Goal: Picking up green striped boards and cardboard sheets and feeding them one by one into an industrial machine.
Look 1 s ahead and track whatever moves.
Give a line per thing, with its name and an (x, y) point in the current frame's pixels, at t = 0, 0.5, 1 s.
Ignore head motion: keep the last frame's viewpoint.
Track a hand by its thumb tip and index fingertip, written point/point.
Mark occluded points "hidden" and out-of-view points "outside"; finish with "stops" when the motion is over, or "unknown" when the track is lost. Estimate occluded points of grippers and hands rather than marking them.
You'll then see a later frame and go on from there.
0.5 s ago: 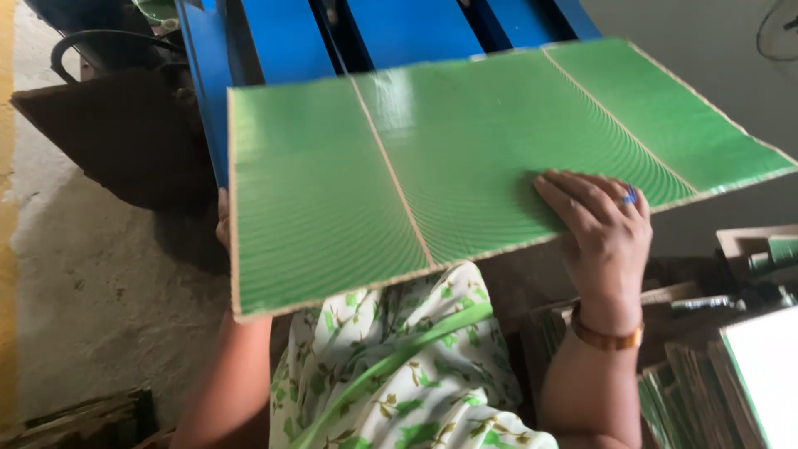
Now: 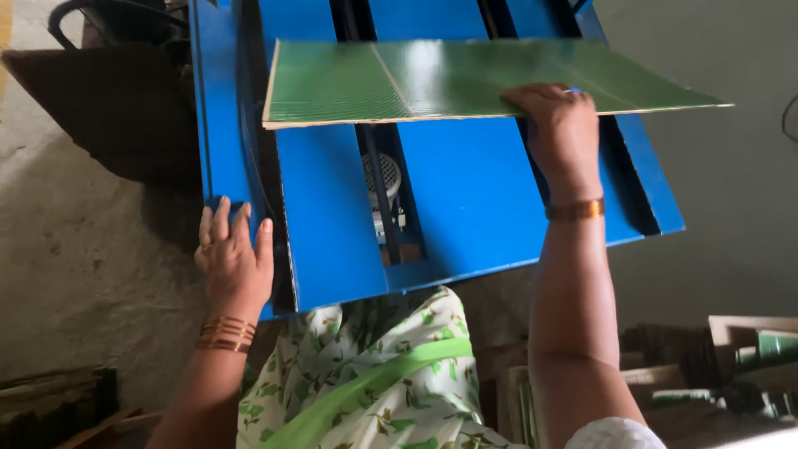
green striped board: (461, 77) (434, 78) (428, 112)
left hand: (267, 225)/(245, 207) (280, 229)/(254, 207) (283, 232)/(252, 209)
right hand: (528, 106)/(507, 92) (474, 138)/(453, 112) (464, 199)/(454, 165)

